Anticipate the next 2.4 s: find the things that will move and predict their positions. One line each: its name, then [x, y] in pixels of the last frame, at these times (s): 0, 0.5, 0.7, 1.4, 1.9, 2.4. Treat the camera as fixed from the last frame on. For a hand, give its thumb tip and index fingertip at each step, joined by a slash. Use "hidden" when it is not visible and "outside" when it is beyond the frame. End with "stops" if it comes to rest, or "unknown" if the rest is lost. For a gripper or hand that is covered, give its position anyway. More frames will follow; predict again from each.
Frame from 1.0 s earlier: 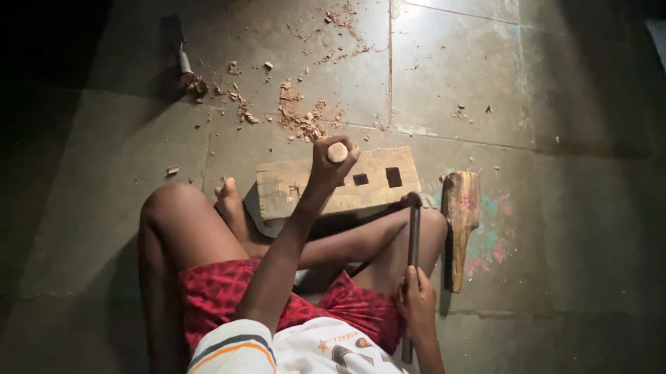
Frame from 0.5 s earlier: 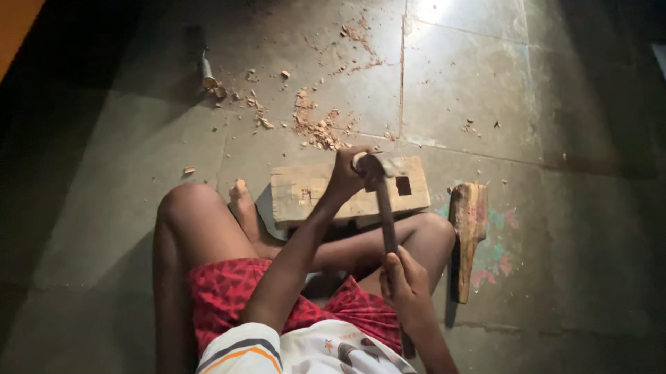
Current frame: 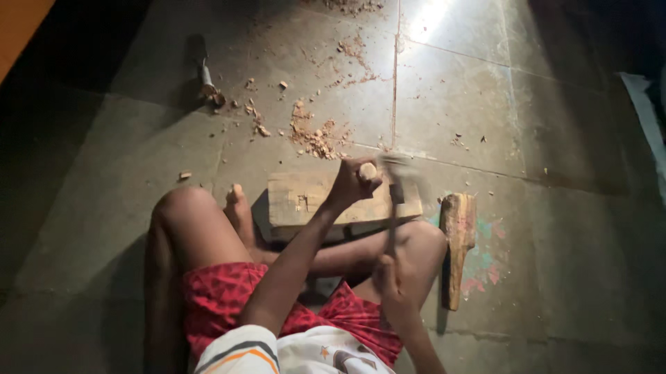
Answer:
claw hammer with dark handle: [393, 231] [397, 230] [404, 236] [416, 282] [422, 277] [424, 231]
wooden-handled chisel: [367, 173] [363, 168] [346, 170] [330, 161] [396, 173] [369, 169]
left hand: [379, 176]/[371, 176] [375, 169]/[370, 170] [361, 168]/[357, 170] [385, 158]/[381, 158] [407, 179]/[403, 170] [385, 170]/[377, 169]
right hand: [390, 255]/[387, 258] [397, 257]/[390, 266] [403, 261]/[394, 274] [415, 298]/[403, 310] [420, 292]/[410, 306] [420, 266]/[407, 277]

